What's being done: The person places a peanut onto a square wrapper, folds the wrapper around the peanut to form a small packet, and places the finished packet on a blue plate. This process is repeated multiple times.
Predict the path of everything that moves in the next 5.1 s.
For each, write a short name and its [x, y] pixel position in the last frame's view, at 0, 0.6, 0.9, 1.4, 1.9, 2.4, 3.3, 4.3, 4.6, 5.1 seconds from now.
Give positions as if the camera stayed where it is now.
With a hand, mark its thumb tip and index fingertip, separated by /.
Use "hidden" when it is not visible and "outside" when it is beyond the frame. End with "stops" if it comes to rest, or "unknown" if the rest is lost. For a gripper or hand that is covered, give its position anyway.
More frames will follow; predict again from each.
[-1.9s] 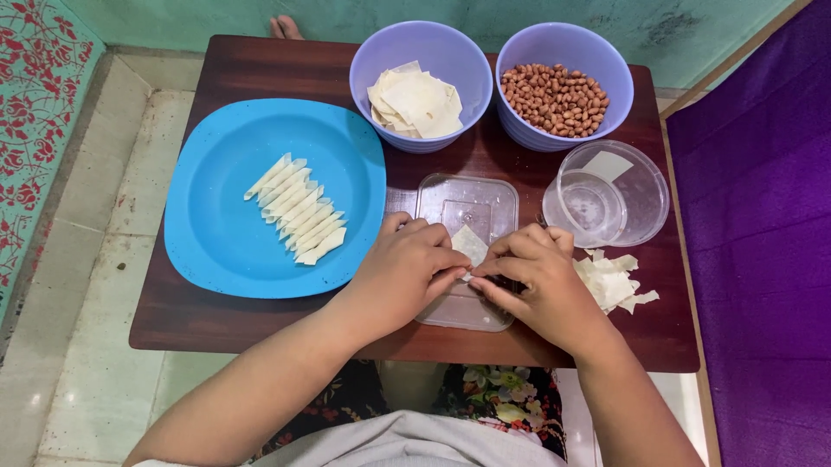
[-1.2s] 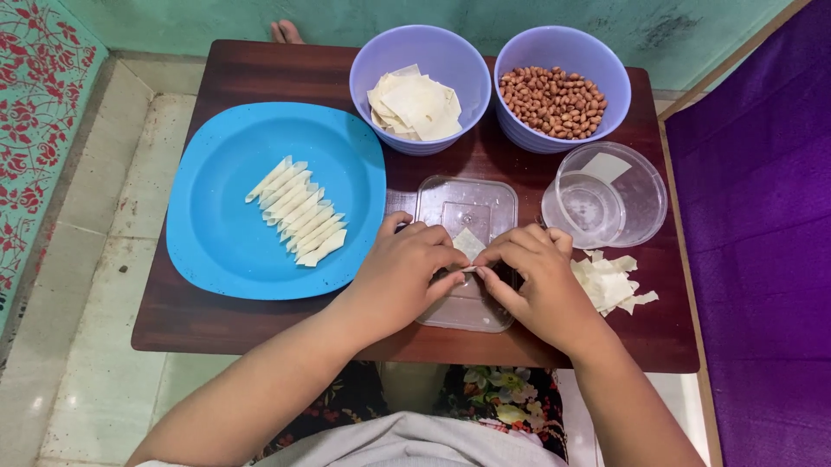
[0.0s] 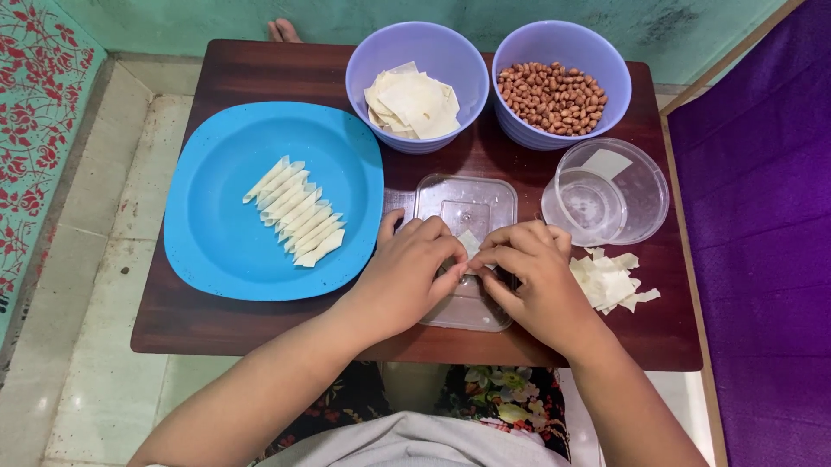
right hand: [480, 273]/[475, 269] [472, 276]/[471, 268] [472, 275]/[473, 269] [474, 276]/[472, 269] [472, 272]/[469, 260] [471, 270]/[470, 263] [469, 269]/[468, 263] [471, 266]/[468, 260] [501, 256]/[495, 239] [580, 213]/[599, 217]

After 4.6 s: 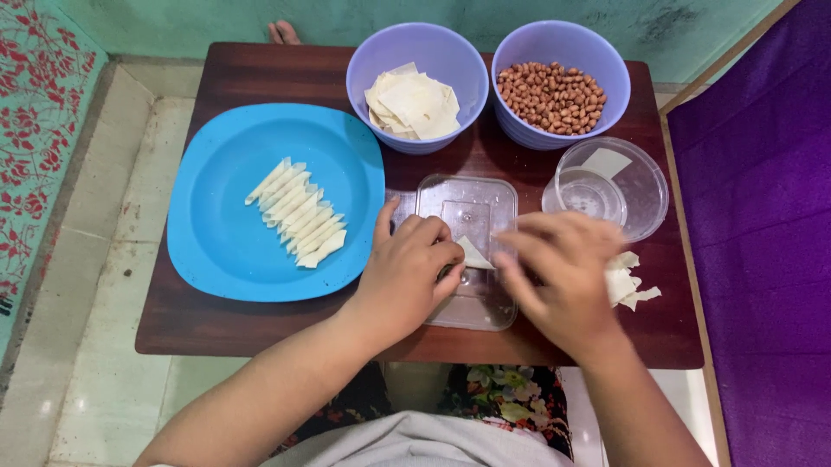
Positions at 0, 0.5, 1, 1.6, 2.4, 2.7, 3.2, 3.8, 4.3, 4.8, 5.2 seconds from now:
right hand: [501, 255]/[496, 238] [580, 212]/[598, 215] [590, 216]/[609, 221] [500, 261]/[477, 250] [497, 265]/[463, 253] [497, 262]/[459, 241] [600, 203]/[588, 183] [582, 195]/[597, 213] [506, 260]/[477, 242] [496, 267]/[465, 247] [500, 260]/[473, 251]

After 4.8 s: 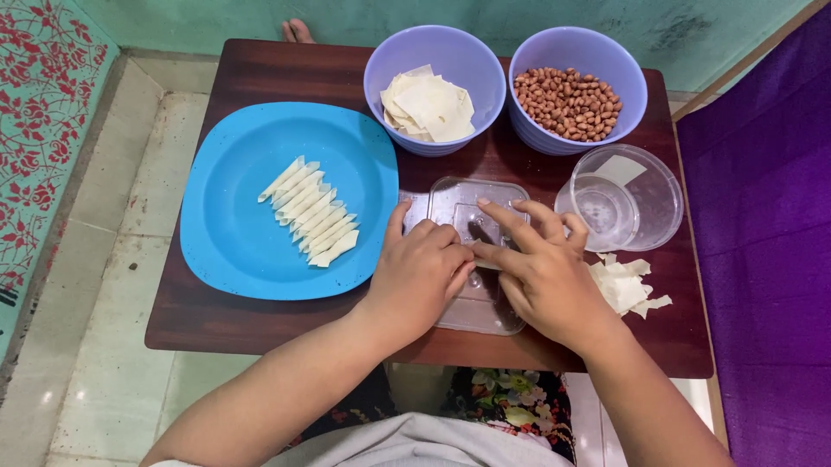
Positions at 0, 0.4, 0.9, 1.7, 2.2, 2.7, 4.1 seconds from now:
right hand: [507, 271]/[476, 250] [511, 265]/[485, 255] [493, 263]/[478, 246] [480, 259]/[479, 253] stops

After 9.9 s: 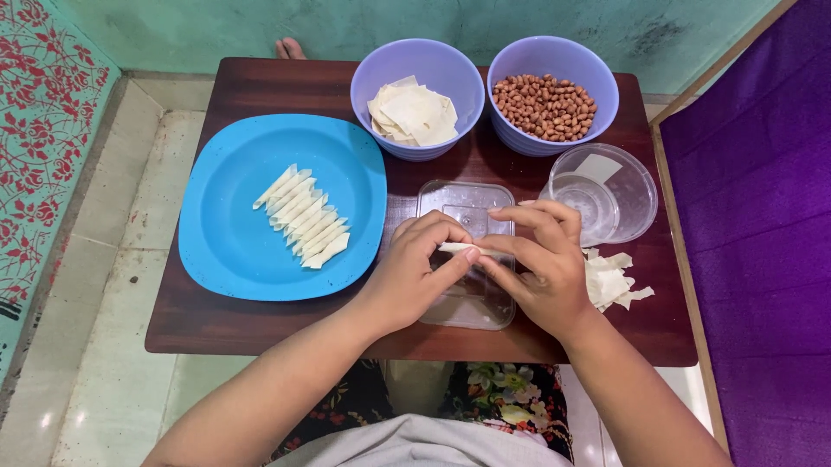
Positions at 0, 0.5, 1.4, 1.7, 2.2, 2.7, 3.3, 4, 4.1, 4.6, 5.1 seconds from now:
thin white pastry wrapper: [469, 248] [473, 250] [470, 250] [469, 248] [469, 248] [470, 249] [464, 248] [382, 246] [320, 227] [240, 162] [252, 177]
left hand: [474, 256]/[472, 252] [473, 250]/[471, 251] [475, 260]/[472, 253] [473, 257]/[472, 247] [473, 256]/[471, 250] [471, 251]/[471, 252] [473, 256]/[472, 248] [378, 259]/[383, 237] [324, 241]/[326, 221] [231, 184]/[233, 178] [245, 197]/[245, 188]
right hand: [476, 250]/[479, 241] [478, 249]/[480, 235] [477, 250]/[478, 241] [478, 249]/[477, 242] [478, 250]/[480, 241] [475, 252]/[479, 233] [477, 249]/[478, 240] [409, 257]/[405, 234] [357, 236]/[350, 213] [259, 165]/[250, 161] [272, 169]/[270, 170]

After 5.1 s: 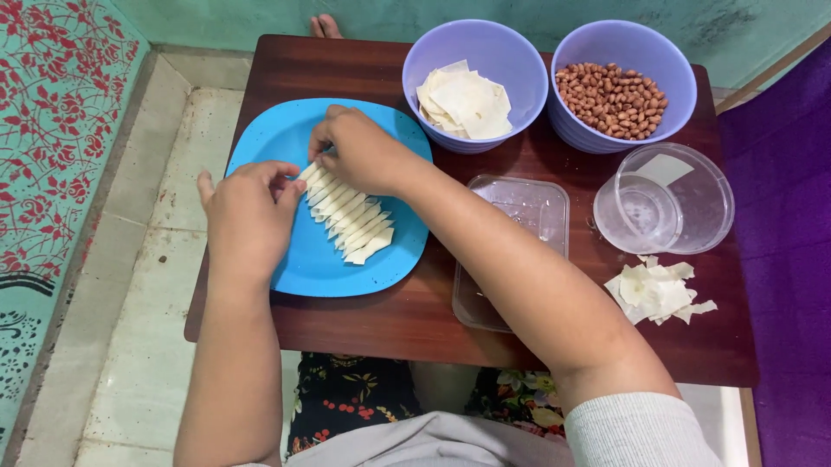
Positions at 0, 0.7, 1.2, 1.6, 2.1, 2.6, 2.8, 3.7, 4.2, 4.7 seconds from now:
thin white pastry wrapper: [310, 170] [312, 172] [319, 168] [320, 167] [331, 191] stops
thin white pastry wrapper: [466, 97] [466, 97] [466, 97] [466, 97] [466, 97] [466, 97] [472, 107] [478, 97] [541, 191] [514, 284]
left hand: [295, 188]/[295, 179] [284, 179]/[290, 163] [302, 192]/[305, 175] [299, 177]/[302, 170] [304, 178]/[296, 161] [450, 108]/[440, 102] [439, 101]/[432, 99] [472, 102]/[468, 105] [533, 200]/[532, 198] [518, 316]/[496, 299]
right hand: [323, 160]/[321, 161] [335, 158]/[328, 160] [338, 154]/[324, 159] [340, 153]/[325, 156] [367, 153]/[349, 132] [502, 104]/[499, 82] [494, 110]/[492, 95] [482, 117]/[491, 44] [562, 198]/[563, 192] [556, 288]/[541, 282]

